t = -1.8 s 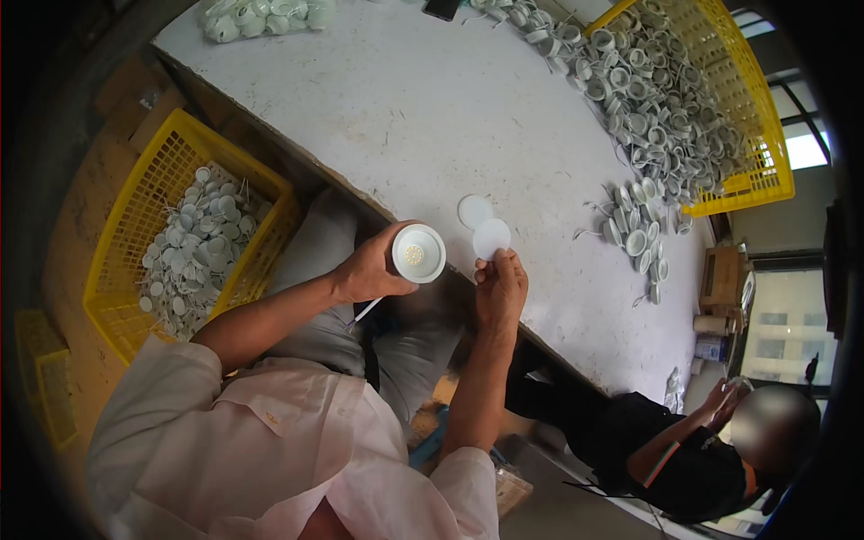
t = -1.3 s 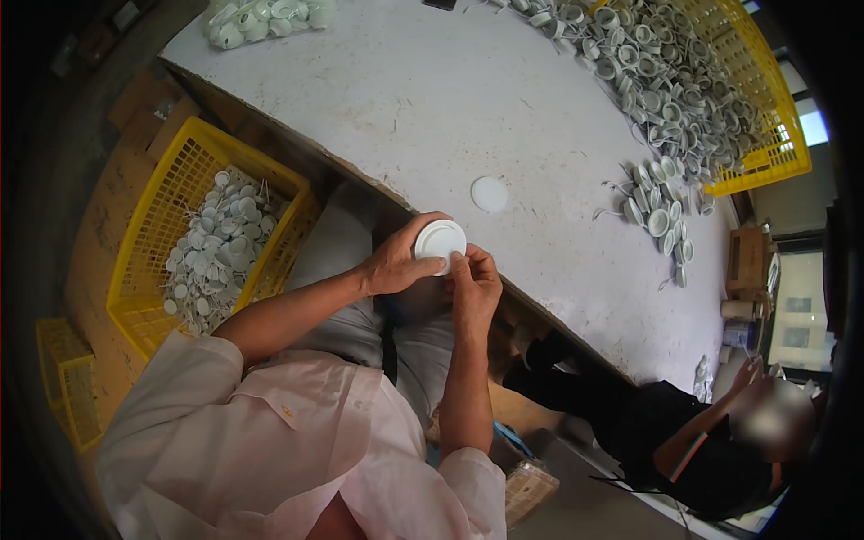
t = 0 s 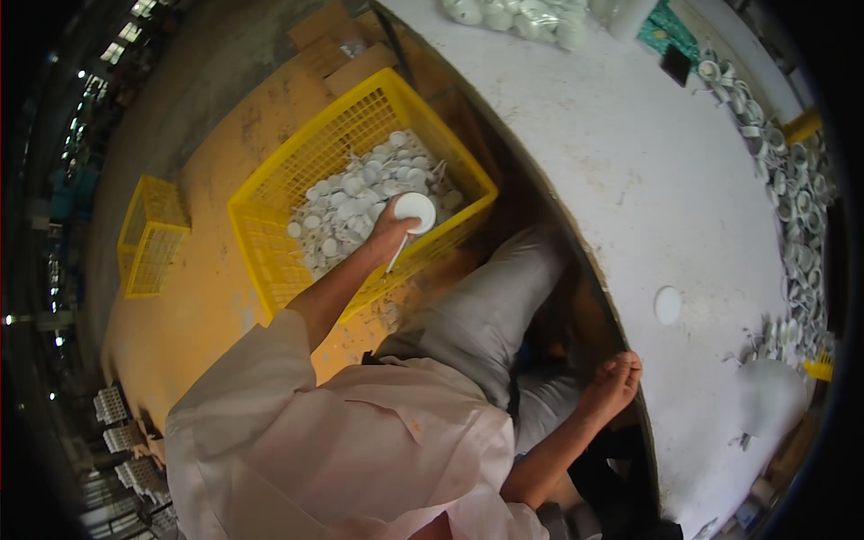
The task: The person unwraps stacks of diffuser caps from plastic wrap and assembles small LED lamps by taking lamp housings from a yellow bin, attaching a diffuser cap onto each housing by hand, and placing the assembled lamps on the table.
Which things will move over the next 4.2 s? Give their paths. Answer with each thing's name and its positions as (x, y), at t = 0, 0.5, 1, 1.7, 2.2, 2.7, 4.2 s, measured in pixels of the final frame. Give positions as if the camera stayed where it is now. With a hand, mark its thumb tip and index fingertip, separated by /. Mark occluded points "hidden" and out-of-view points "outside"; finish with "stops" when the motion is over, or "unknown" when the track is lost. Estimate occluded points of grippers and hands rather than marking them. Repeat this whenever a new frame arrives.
left hand: (418, 218)/(416, 196) (321, 263)/(319, 252) (396, 258)/(397, 261) (527, 308)/(523, 309) (556, 275)/(565, 265) (638, 87)/(627, 64) outside
right hand: (627, 354)/(626, 355) (614, 335)/(608, 337) (620, 362)/(620, 361) (652, 306)/(683, 307) (663, 319)/(696, 316) (670, 356)/(689, 353) (664, 368)/(668, 370)

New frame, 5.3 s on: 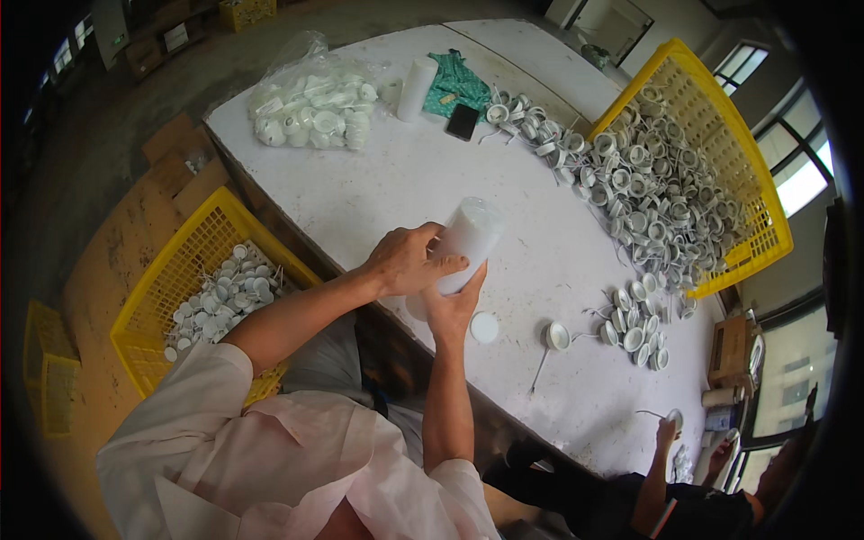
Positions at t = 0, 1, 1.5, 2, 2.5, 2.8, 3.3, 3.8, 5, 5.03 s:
tall stack of white diffuser caps: (463, 247) (440, 305) (439, 263) (438, 275) (441, 283) (440, 285) (457, 291) (435, 267) (440, 270) (441, 271)
clear plastic wrap: (463, 247) (445, 301) (438, 256) (438, 281) (432, 321) (421, 336) (418, 338) (440, 343) (502, 299) (504, 300)
left hand: (458, 275)/(434, 240) (480, 203)/(476, 217) (417, 200)/(437, 219) (450, 257)/(455, 251) (451, 261)/(455, 258) (444, 259)/(454, 258) (462, 296)/(459, 248) (429, 289)/(456, 236) (413, 290)/(468, 259) (415, 292)/(467, 257)
right hand: (423, 268)/(473, 241) (415, 334)/(453, 291) (418, 289)/(461, 260) (441, 296)/(462, 276) (444, 363)/(439, 364) (430, 372)/(426, 371) (401, 362)/(398, 362) (465, 340)/(450, 342) (520, 299)/(512, 294) (521, 300)/(514, 295)

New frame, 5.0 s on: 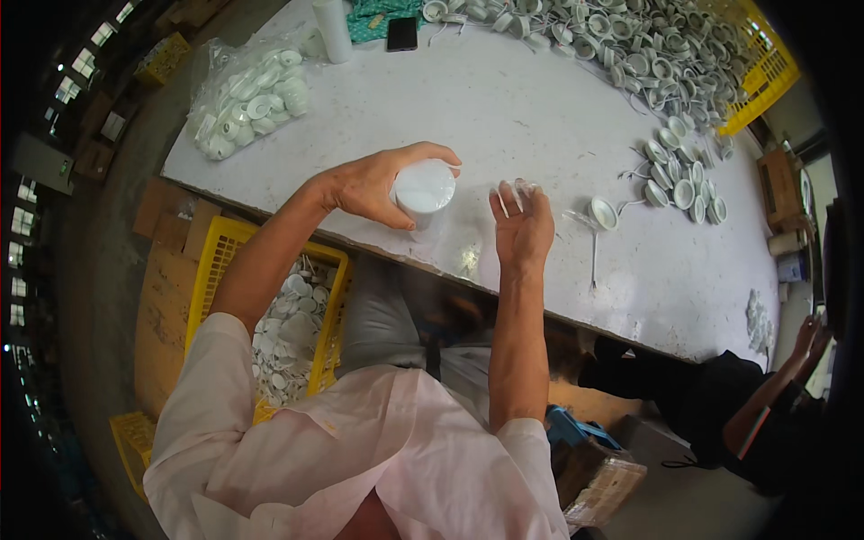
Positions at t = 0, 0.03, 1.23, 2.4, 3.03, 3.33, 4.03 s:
clear plastic wrap: (520, 196) (521, 196) (507, 184) (454, 291) (522, 243) (522, 233) (471, 241)
left hand: (405, 227)/(453, 167) (408, 228)/(451, 164) (430, 226)/(427, 168) (437, 193)/(425, 146) (410, 219)/(454, 181) (402, 214)/(448, 177) (434, 197)/(413, 147)
right hand: (539, 188)/(528, 185) (541, 190)/(530, 186) (553, 152)/(532, 147) (474, 331)/(473, 325) (543, 224)/(537, 226) (515, 225)/(521, 227) (482, 243)/(487, 240)

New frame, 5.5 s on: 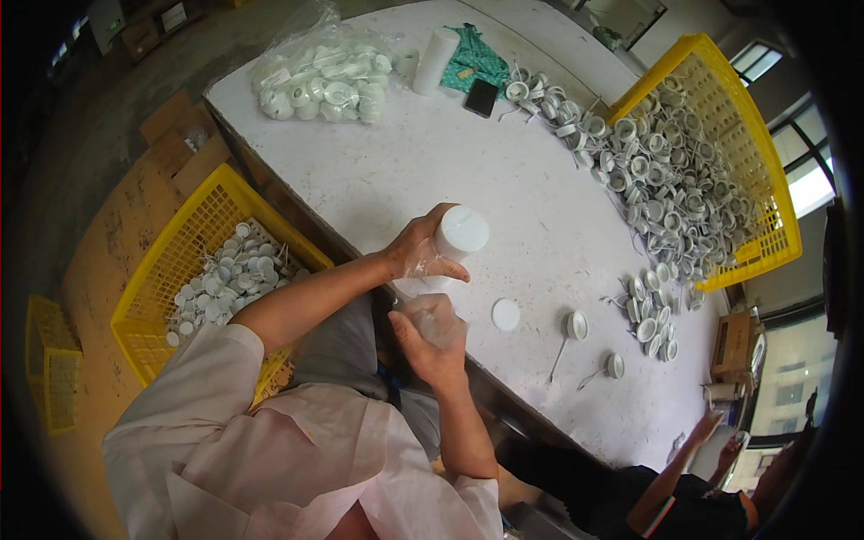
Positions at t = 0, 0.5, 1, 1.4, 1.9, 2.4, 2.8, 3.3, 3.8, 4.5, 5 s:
tall stack of white diffuser caps: (454, 243) (451, 253) (447, 237) (436, 225) (447, 242) (447, 240) (450, 242) (447, 243) (437, 239) (437, 233) (434, 221)
clear plastic wrap: (423, 290) (438, 313) (452, 371) (460, 358) (453, 359) (567, 322) (461, 351) (410, 341) (431, 358) (401, 361) (429, 363)
left hand: (463, 281)/(461, 212) (413, 274)/(434, 212) (457, 247)/(463, 201) (450, 211)/(450, 175) (452, 258)/(476, 211) (460, 268)/(459, 213) (451, 279)/(455, 212) (391, 283)/(426, 224) (429, 289)/(424, 246) (432, 281)/(424, 239) (430, 271)/(421, 232)
right hand: (391, 326)/(405, 317) (422, 319)/(425, 322) (468, 362)/(459, 363) (476, 364)/(475, 368) (472, 351)/(482, 347) (609, 309)/(599, 306) (454, 345)/(493, 325) (437, 381)/(442, 382) (484, 387)/(488, 385) (415, 401)/(419, 397) (442, 407)/(444, 409)

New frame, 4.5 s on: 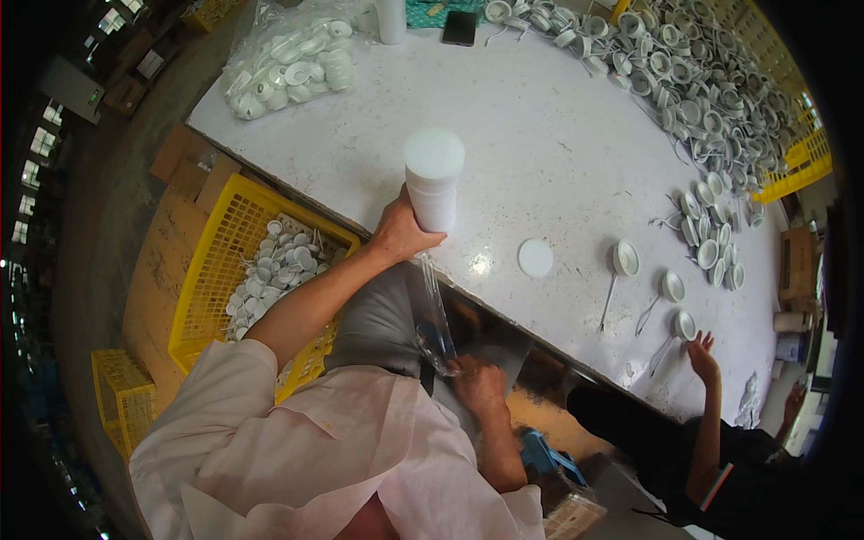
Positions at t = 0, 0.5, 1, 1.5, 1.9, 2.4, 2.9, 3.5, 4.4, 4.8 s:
tall stack of white diffuser caps: (433, 178) (425, 167) (422, 152) (435, 149) (428, 149) stops
clear plastic wrap: (435, 324) (464, 322) (495, 328) (490, 325) (476, 341) (437, 339) hidden hidden hidden hidden
left hand: (445, 232)/(427, 188) (441, 222)/(422, 182) (439, 211)/(418, 169) (447, 200)/(426, 155) (439, 265)/(423, 202) (445, 331)/(459, 311) (458, 394)/(475, 317) (351, 148)/(363, 187) outside/(358, 4) (351, 57)/(371, 53)
right hand: (455, 367)/(459, 361) (484, 370)/(487, 371) (513, 393)/(520, 396) (518, 384)/(523, 381) (498, 364)/(498, 365) (425, 360)/(460, 297) (450, 338)/(445, 312) (466, 332)/(471, 286) (482, 368)/(499, 343) (512, 297)/(534, 268)

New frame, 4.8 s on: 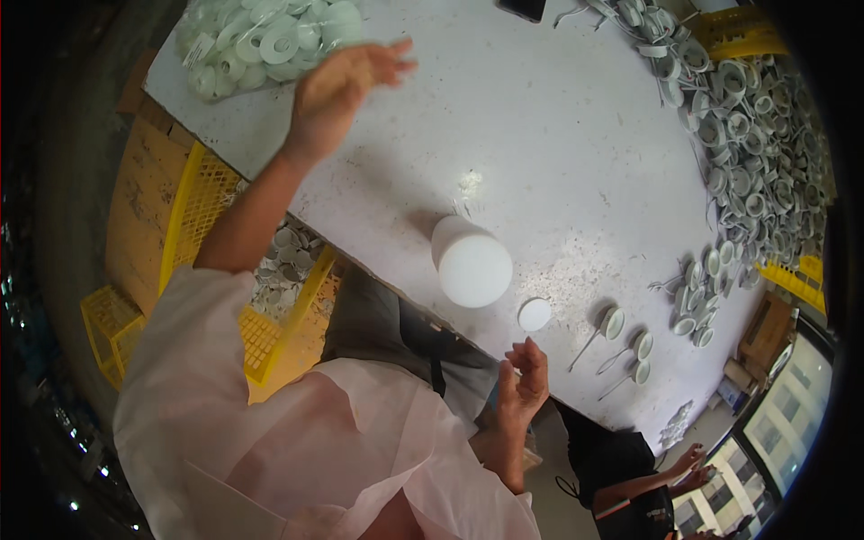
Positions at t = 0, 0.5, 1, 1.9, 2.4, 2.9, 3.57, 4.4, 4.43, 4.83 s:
tall stack of white diffuser caps: (468, 261) (482, 218) (484, 222) (495, 216) (505, 224) (523, 232) (545, 251) (562, 325) (563, 324) (550, 320)
left hand: (367, 80)/(399, 45) (482, 267)/(459, 187) (498, 245)/(470, 187) (494, 243)/(465, 185) (491, 256)/(459, 185) (484, 258)/(465, 196) (474, 244)/(462, 188) (577, 326)/(579, 298) (576, 323)/(578, 297) (566, 312)/(561, 279)
right hand: (505, 367)/(532, 345) (456, 284)/(567, 245) (440, 248)/(506, 195) (453, 241)/(513, 201) (463, 237)/(527, 198) (480, 236)/(542, 202) (506, 251)/(568, 229) (534, 311)/(586, 314) (534, 310)/(586, 314) (522, 320)/(577, 321)

